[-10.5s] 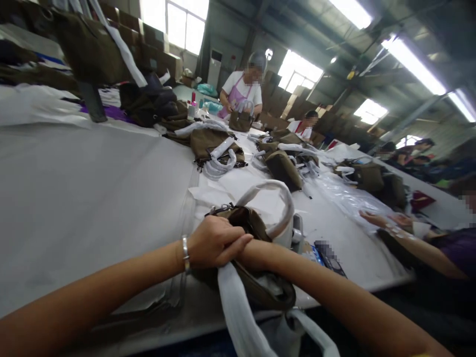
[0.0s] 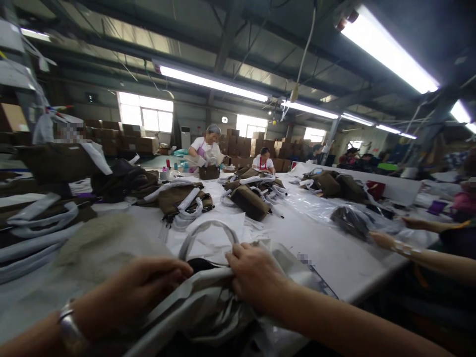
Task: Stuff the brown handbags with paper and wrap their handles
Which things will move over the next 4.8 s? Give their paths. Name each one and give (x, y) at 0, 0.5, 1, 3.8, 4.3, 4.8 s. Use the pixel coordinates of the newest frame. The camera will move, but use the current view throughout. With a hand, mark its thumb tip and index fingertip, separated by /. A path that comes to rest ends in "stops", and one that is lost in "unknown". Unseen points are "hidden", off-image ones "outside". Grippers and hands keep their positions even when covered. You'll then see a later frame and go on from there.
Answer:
brown handbag with white-wrapped handles: (208, 293) (211, 297) (201, 298) hidden (186, 338) (166, 346)
grey stuffing paper sheet: (182, 302) (193, 311) (235, 309) (173, 301) (218, 286) hidden
left hand: (188, 285)/(196, 289) (191, 317)/(214, 323) (201, 310)/(208, 314) unknown
right hand: (231, 278)/(226, 264) (240, 288)/(246, 285) (266, 249)/(261, 253) (194, 325)/(173, 317) (209, 321)/(185, 309) unknown

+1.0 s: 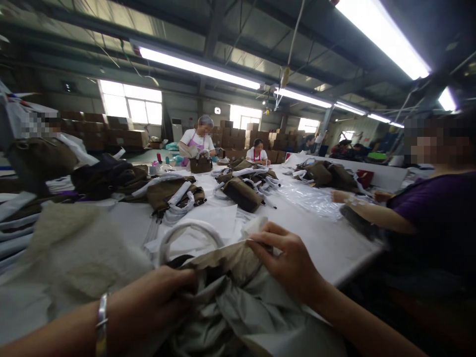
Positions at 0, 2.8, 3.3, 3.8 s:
brown handbag with white-wrapped handles: (186, 293) hidden (172, 332) (145, 344)
grey stuffing paper sheet: (219, 302) (154, 299) (206, 278) hidden
right hand: (251, 241)/(246, 244) (176, 321)/(153, 315) (197, 313)/(172, 303) unknown

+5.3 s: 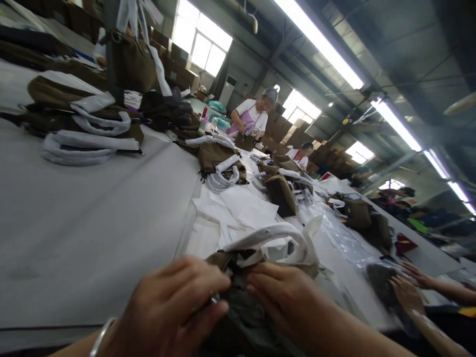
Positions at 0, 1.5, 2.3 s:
brown handbag with white-wrapped handles: (242, 307) (229, 309) (262, 299)
grey stuffing paper sheet: (268, 293) (293, 309) (301, 282)
left hand: (218, 289)/(223, 276) (230, 250)/(218, 256) (325, 281)/(322, 257)
right hand: (250, 290)/(241, 293) (232, 297)/(223, 303) (346, 283)/(309, 260)

